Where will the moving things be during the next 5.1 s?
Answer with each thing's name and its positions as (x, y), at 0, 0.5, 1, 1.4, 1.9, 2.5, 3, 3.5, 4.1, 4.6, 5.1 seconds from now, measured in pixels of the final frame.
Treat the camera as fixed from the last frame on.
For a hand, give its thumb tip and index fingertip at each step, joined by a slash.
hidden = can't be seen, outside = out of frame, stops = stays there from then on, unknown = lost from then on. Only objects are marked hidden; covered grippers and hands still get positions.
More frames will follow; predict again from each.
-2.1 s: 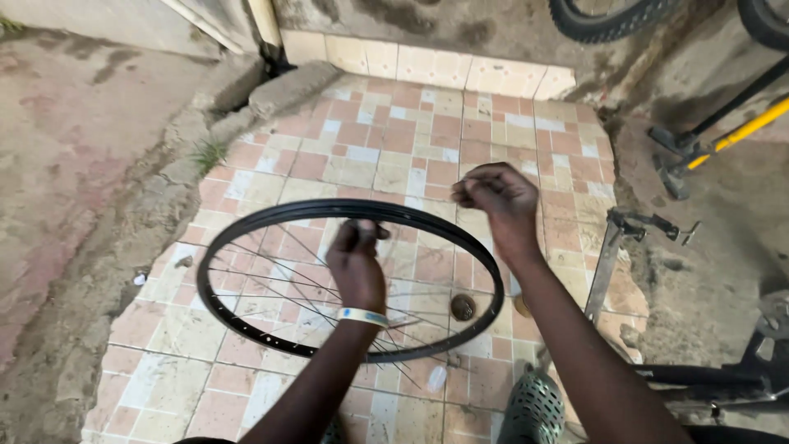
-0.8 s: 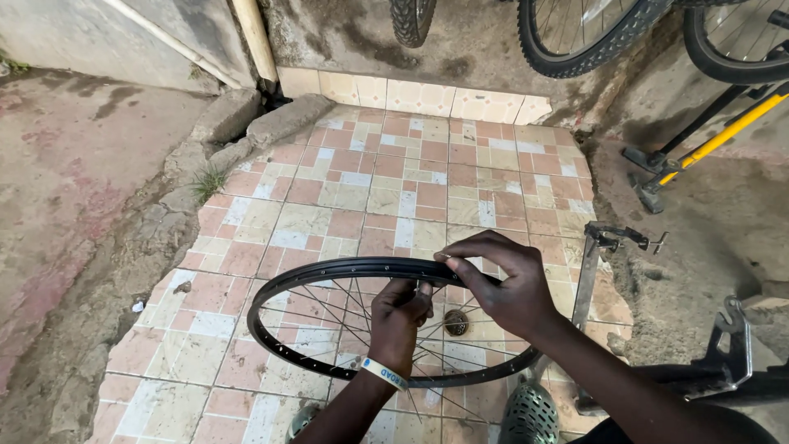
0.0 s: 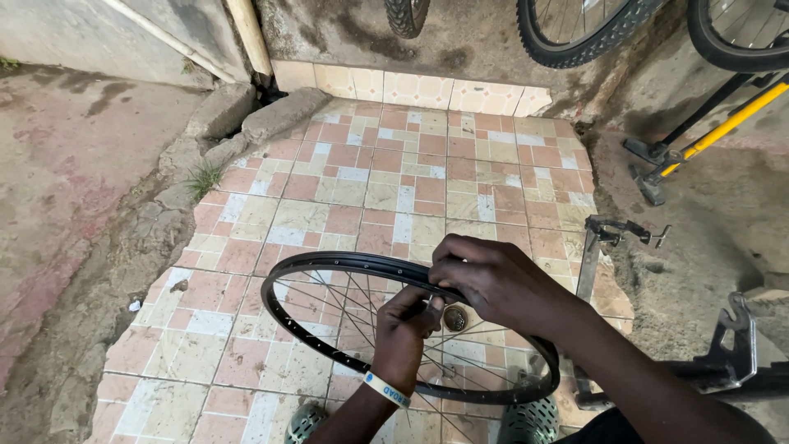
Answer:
small metal spoke wrench: (436, 301) (441, 286) (436, 281) (436, 279) (439, 279) (440, 280) (444, 283) (450, 289) (441, 283) (439, 284) (439, 291)
left hand: (441, 301)/(444, 303) (440, 282)/(444, 275) (431, 275)/(444, 264) (433, 275)/(443, 268) (435, 273)/(445, 268) (438, 273)/(447, 266) (443, 279)/(454, 271) (442, 286)/(447, 277) (437, 278)/(449, 285) (432, 277)/(449, 282) (435, 283)/(445, 289)
right hand: (448, 281)/(433, 280) (454, 256)/(442, 258) (443, 256)/(438, 261) (441, 253)/(438, 257) (441, 252)/(437, 255) (442, 253)/(436, 256) (444, 259)/(440, 262) (453, 269)/(450, 274) (449, 267)/(443, 272) (443, 267)/(437, 273) (454, 277)/(431, 271)

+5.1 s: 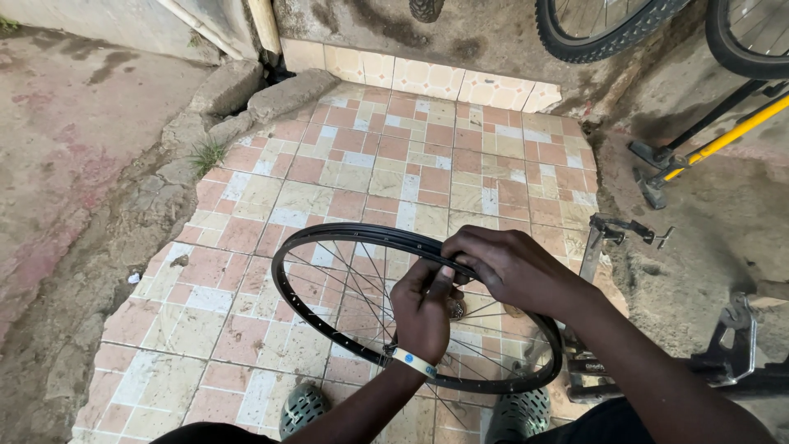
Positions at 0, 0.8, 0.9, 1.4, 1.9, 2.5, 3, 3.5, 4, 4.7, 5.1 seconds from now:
black spoked bicycle wheel without tire: (417, 308) (415, 305) (414, 305) (419, 306) (421, 307) (422, 306) (419, 307) (417, 307) (389, 288) (392, 282) (390, 279)
left hand: (448, 266)/(457, 273) (455, 268)/(455, 259) (456, 265)/(453, 259) (455, 268)/(455, 264) (450, 265)/(456, 263) (451, 270)/(460, 264) (456, 267)/(455, 268) (454, 267)/(457, 266) (396, 230)/(407, 232) (389, 225)/(396, 228) (405, 239)/(418, 254)
right hand: (467, 261)/(445, 254) (464, 251)/(456, 256) (461, 252)/(455, 257) (465, 252)/(460, 254) (466, 251)/(454, 251) (466, 251)/(462, 252) (462, 251)/(455, 256) (464, 252)/(454, 255) (465, 254)/(441, 228) (486, 251)/(455, 222) (440, 280)/(449, 251)

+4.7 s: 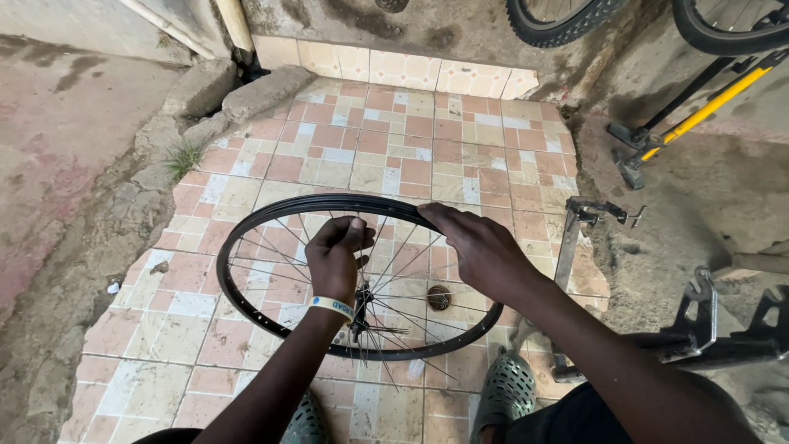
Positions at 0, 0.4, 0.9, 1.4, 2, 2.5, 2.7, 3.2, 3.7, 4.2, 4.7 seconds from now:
black spoked bicycle wheel without tire: (362, 277) (363, 274) (353, 273) (333, 279) (340, 289) (357, 275) (366, 278) (358, 276) (334, 268) (333, 269) (335, 276)
left hand: (358, 220)/(365, 223) (376, 234)/(390, 248) (360, 235)/(371, 249) (373, 259)/(344, 245) (399, 285)/(399, 285) (375, 276)/(372, 277) (377, 282)/(374, 282) (365, 280)/(360, 280) (351, 262)/(349, 263) (355, 259)/(358, 259) (371, 271)/(372, 273)
right hand: (453, 241)/(421, 214) (411, 272)/(417, 243) (382, 340)/(384, 330) (419, 288)/(431, 292) (414, 269)/(424, 264) (388, 311)/(379, 300) (360, 320)/(362, 318) (365, 329)/(369, 330) (394, 311)/(402, 310) (418, 249)/(424, 246) (389, 245)/(394, 237)

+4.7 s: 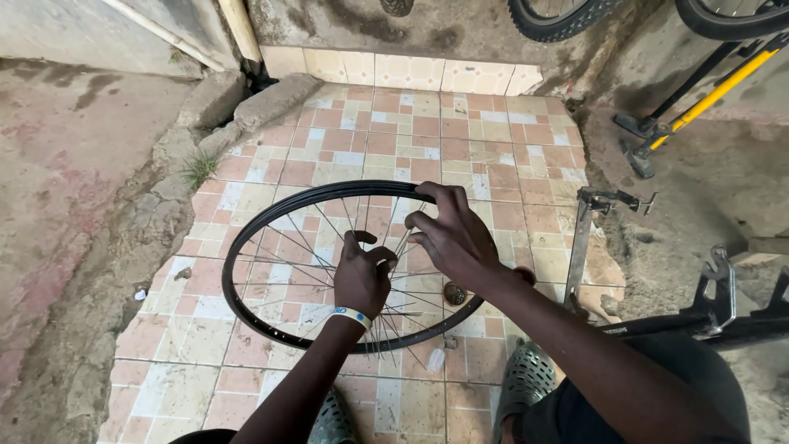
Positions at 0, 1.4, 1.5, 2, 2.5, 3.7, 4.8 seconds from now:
black spoked bicycle wheel without tire: (357, 268) (355, 268) (354, 270) (326, 271) (311, 267) (324, 248) (354, 288)
left hand: (391, 263)/(391, 265) (395, 260)/(396, 270) (398, 263)/(395, 272) (373, 256)/(367, 265) (375, 256)/(370, 261) (383, 242)/(380, 252) (394, 274)/(394, 292)
right hand: (408, 236)/(413, 228) (432, 222)/(417, 193) (431, 225)/(412, 194) (459, 198)/(453, 196) (461, 302)/(463, 300) (463, 261)/(463, 257) (410, 217)/(411, 217)

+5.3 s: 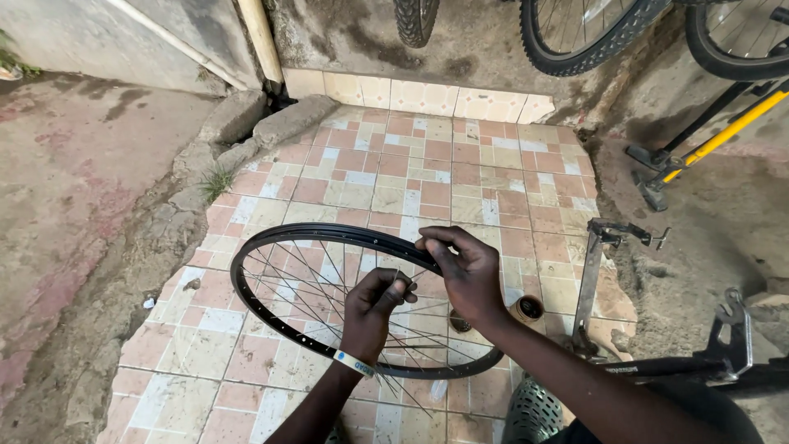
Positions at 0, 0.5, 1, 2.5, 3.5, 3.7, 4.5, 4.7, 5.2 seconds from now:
small metal spoke wrench: (403, 280) (413, 281) (422, 281) (423, 282) (425, 274) (424, 273) (428, 265) stops
left hand: (403, 282)/(407, 285) (429, 293)/(421, 295) (422, 288)/(425, 286) (422, 289)/(421, 282) (422, 278)/(424, 265) (422, 277)/(424, 265) (426, 271)/(429, 256) stops
right hand: (430, 242)/(422, 233) (444, 248)/(433, 243) (439, 256)/(434, 252) (437, 261)/(418, 258) (432, 251)/(424, 252) stops

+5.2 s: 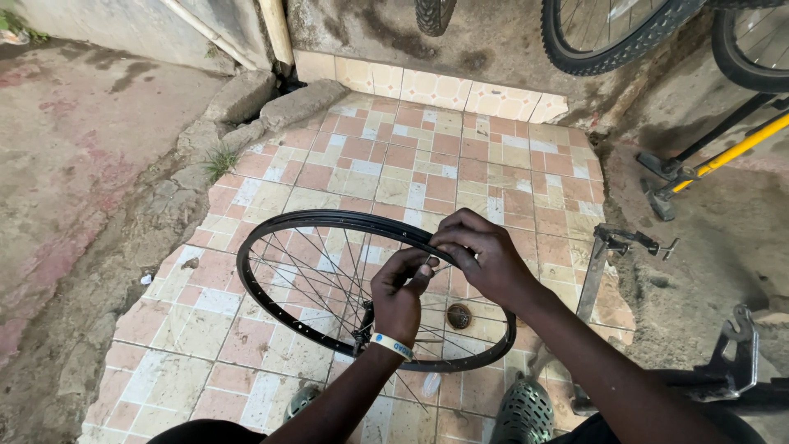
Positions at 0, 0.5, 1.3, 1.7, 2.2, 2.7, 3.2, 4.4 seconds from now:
small metal spoke wrench: (433, 261) (436, 264) (434, 263) (439, 268) (440, 271) (443, 269) stops
left hand: (429, 263)/(433, 253) (431, 258)/(432, 261) (428, 256)/(439, 262) (432, 259)/(445, 265) (436, 266)/(449, 268) (439, 263)/(437, 264) (439, 266)/(436, 264) (446, 265)/(442, 266)
right hand: (440, 244)/(430, 243) (443, 251)/(434, 250) (449, 252)/(437, 253) (447, 253)/(433, 251) (449, 256)/(428, 249) (447, 251)/(436, 250) (450, 253)/(437, 248) (456, 253)/(452, 252)

